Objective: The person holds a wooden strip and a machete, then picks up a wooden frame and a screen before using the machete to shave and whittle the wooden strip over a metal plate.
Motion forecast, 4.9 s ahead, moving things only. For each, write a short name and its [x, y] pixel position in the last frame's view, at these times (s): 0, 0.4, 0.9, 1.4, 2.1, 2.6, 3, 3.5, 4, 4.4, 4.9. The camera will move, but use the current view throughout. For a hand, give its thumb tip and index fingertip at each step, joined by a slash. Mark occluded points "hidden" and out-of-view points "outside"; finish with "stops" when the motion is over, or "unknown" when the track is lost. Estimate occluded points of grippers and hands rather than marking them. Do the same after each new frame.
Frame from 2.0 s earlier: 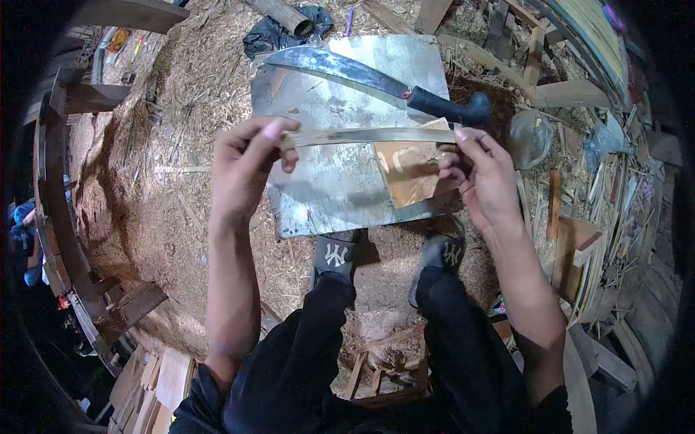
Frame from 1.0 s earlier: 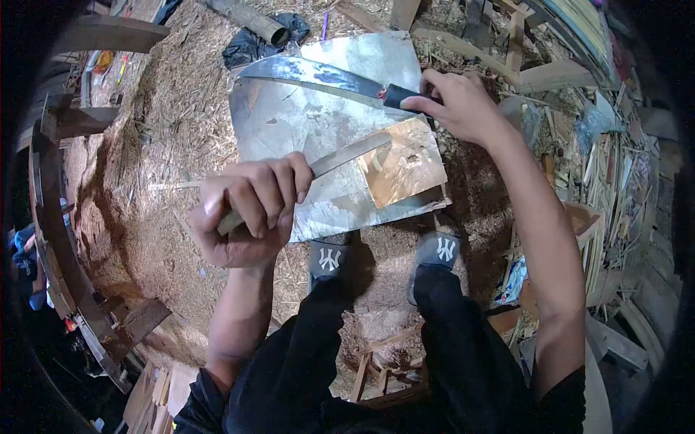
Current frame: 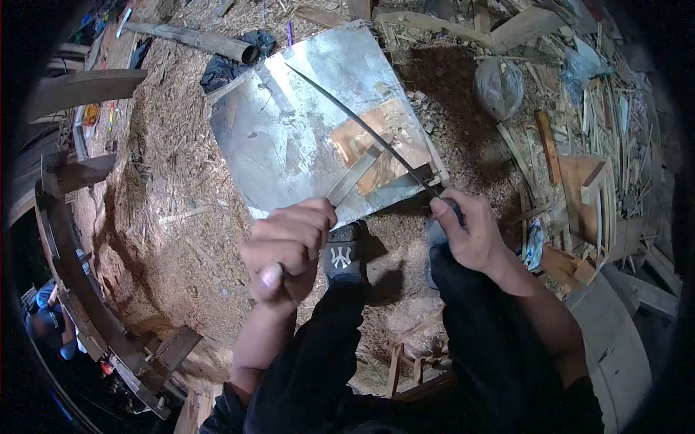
thin wooden strip: [342, 189] [344, 184] [338, 180] [341, 177] [348, 169] [347, 166] [348, 164] [352, 163] [356, 156] stops
black-handled machete: [379, 139] [383, 131] [371, 137] [377, 140] [375, 128] [384, 102] [393, 114] [398, 105] [398, 103] [399, 119] [427, 94]
left hand: [272, 269]/[289, 267] [289, 274]/[295, 266] [272, 259]/[283, 260] [267, 253]/[282, 253] [266, 238]/[285, 249] [252, 232]/[281, 244] [252, 229]/[282, 241] [254, 227]/[287, 244] [266, 168]/[289, 228] [269, 157]/[289, 219] [263, 151]/[287, 215]
right hand: [431, 202]/[437, 207] [433, 184]/[438, 195] [426, 185]/[437, 193] [422, 183]/[440, 195] [431, 186]/[442, 204] [444, 171]/[450, 199] [436, 168]/[447, 203] [442, 166]/[450, 207] [440, 167]/[448, 213] [438, 168]/[447, 213] [458, 168]/[454, 217]

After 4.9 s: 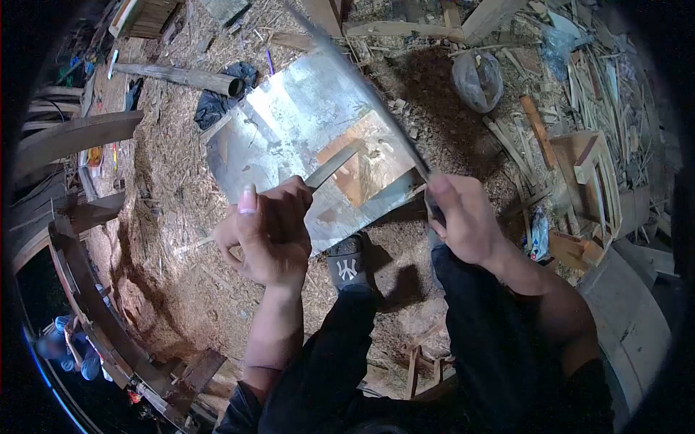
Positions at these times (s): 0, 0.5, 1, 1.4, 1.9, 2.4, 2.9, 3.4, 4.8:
black-handled machete: [383, 111] [378, 112] [358, 156] [352, 149] [358, 147] [358, 145] [366, 137] [366, 137] [374, 143]
left hand: [238, 194]/[270, 241] [245, 213]/[266, 248] [263, 239]/[276, 259] [257, 235]/[273, 255] [262, 232]/[277, 254] [255, 229]/[272, 252] [258, 223]/[276, 251] [239, 217]/[272, 249] [213, 200]/[249, 235]
right hand: [425, 175]/[434, 221] [428, 176]/[435, 214] [395, 194]/[408, 219] [386, 183]/[409, 211] [393, 182]/[414, 210] [395, 180]/[417, 210] [403, 177]/[420, 209] [405, 176]/[419, 207] [408, 189]/[430, 206]

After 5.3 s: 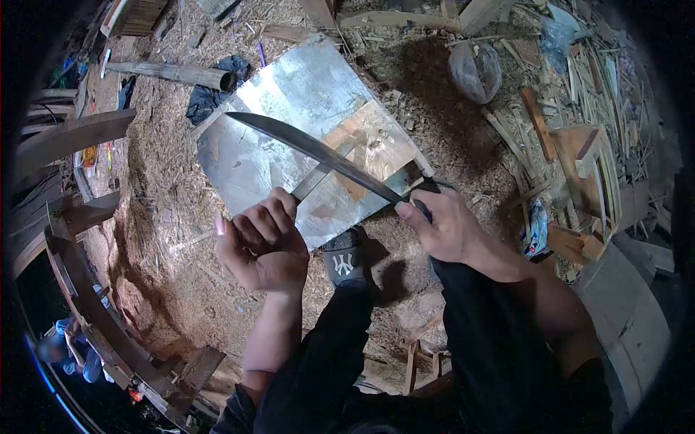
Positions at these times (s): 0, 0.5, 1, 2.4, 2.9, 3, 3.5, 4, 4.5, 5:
thin wooden strip: [306, 187] [305, 186] [308, 184] [313, 185] [312, 184] [311, 182] [329, 187] [334, 193] stops
black-handled machete: [345, 167] [347, 167] [358, 166] [360, 158] [367, 158] [384, 133] [366, 152] [354, 157] [372, 145] [370, 158]
left hand: [218, 215]/[252, 251] [216, 216]/[253, 249] [218, 216]/[255, 251] [220, 223]/[259, 252] [222, 215]/[258, 252] [222, 209]/[258, 247] [269, 243]/[285, 263] [318, 266]/[301, 269] stops
right hand: [400, 203]/[415, 210] [405, 208]/[425, 220] [411, 212]/[427, 220] [403, 202]/[421, 212] [411, 197]/[429, 213] [422, 183]/[439, 205] [407, 190]/[424, 210] [412, 198]/[427, 210] [426, 204]/[436, 215] [422, 200]/[435, 216]

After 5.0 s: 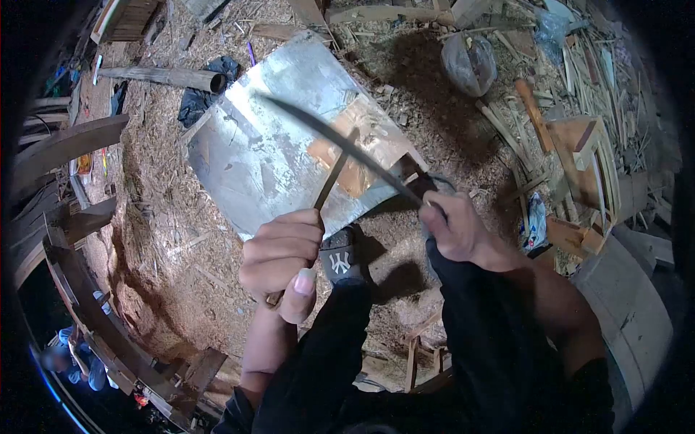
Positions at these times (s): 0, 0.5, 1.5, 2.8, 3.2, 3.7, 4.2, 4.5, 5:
thin wooden strip: [324, 195] [305, 190] [304, 187] [304, 186] [301, 176] [298, 154] [296, 158] [296, 164] [305, 168]
black-handled machete: [362, 156] [356, 148] [366, 147] [352, 167] [382, 138] [376, 144] [387, 155] [396, 119] [421, 112]
left hand: [305, 271]/[291, 273] [233, 236]/[264, 261] [224, 234]/[257, 256] [222, 227]/[260, 258] [210, 203]/[249, 238] [224, 141]/[268, 203] [222, 152]/[275, 201] [219, 173]/[266, 216] [227, 181]/[287, 218]
right hand: [416, 198]/[431, 213] [413, 201]/[427, 217] [421, 199]/[432, 217] [411, 213]/[426, 221] [419, 184]/[434, 210] [416, 194]/[430, 221] [432, 202]/[436, 230] [430, 187]/[435, 230] [440, 185]/[427, 218]

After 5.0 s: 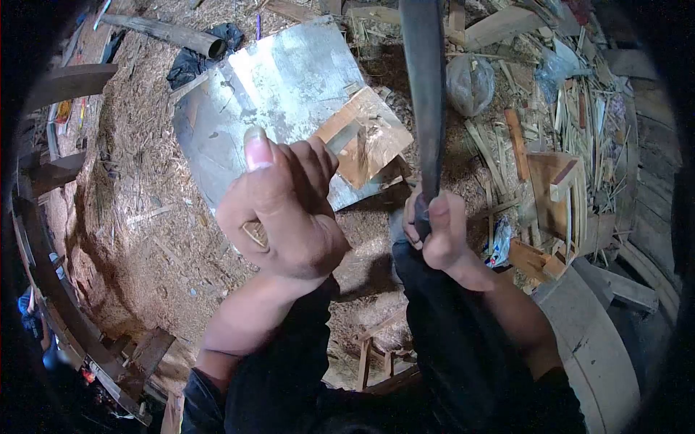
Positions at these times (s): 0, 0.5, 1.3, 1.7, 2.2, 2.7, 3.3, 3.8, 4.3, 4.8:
thin wooden strip: [335, 144] [336, 145] [336, 150] [337, 151] [333, 150] [334, 152] [336, 151] [281, 145] [284, 152] [295, 158]
black-handled machete: [430, 119] [377, 143] [438, 115] [434, 115] [367, 143] [370, 141] [377, 147] [408, 136] [383, 138] [383, 135]
left hand: [246, 139]/[298, 194] [248, 140]/[278, 184] [258, 155]/[290, 213] [253, 150]/[282, 210] [245, 150]/[274, 211] [249, 152]/[279, 210] [238, 150]/[273, 210] [200, 145]/[206, 176] [179, 159]/[208, 198] [187, 170]/[221, 211]
right hand: [438, 190]/[413, 220] [400, 187]/[407, 217] [427, 182]/[416, 226] [428, 186]/[414, 224] [408, 194]/[405, 224] [401, 197]/[409, 226] [409, 198]/[412, 226] [426, 172]/[418, 215] [408, 192]/[416, 221] [408, 196]/[414, 223]

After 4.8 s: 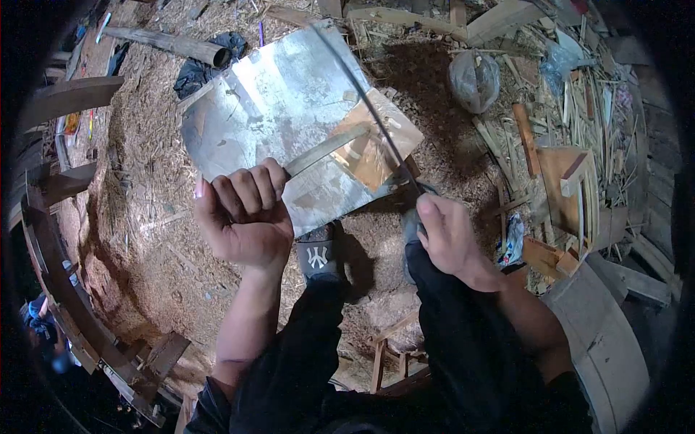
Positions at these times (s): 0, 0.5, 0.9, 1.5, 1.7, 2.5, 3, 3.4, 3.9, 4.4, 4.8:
thin wooden strip: [300, 164] [291, 153] [290, 155] [310, 166] [311, 170] [305, 168] [269, 161] [239, 162] [232, 163] [250, 140] [259, 138]
black-handled machete: [388, 137] [400, 154] [410, 148] [370, 149] [382, 149] [392, 152] [378, 65] [283, 80] stops
left hand: [194, 179]/[230, 217] [203, 157]/[213, 185] [206, 163]/[216, 179] [202, 191]/[251, 219] [206, 196]/[255, 225] [203, 184]/[243, 220] [179, 189]/[204, 207] [169, 197]/[182, 209] [173, 194]/[180, 203] [181, 172]/[202, 162] [184, 167]/[206, 160]
right hand: [416, 197]/[423, 223] [433, 179]/[425, 233] [439, 171]/[428, 223] [409, 203]/[421, 220] [414, 204]/[426, 223] [425, 205]/[438, 226] [407, 115]/[427, 127] [317, 93]/[329, 68] [293, 109]/[303, 119] [325, 86]/[323, 97] [335, 92]/[331, 99]

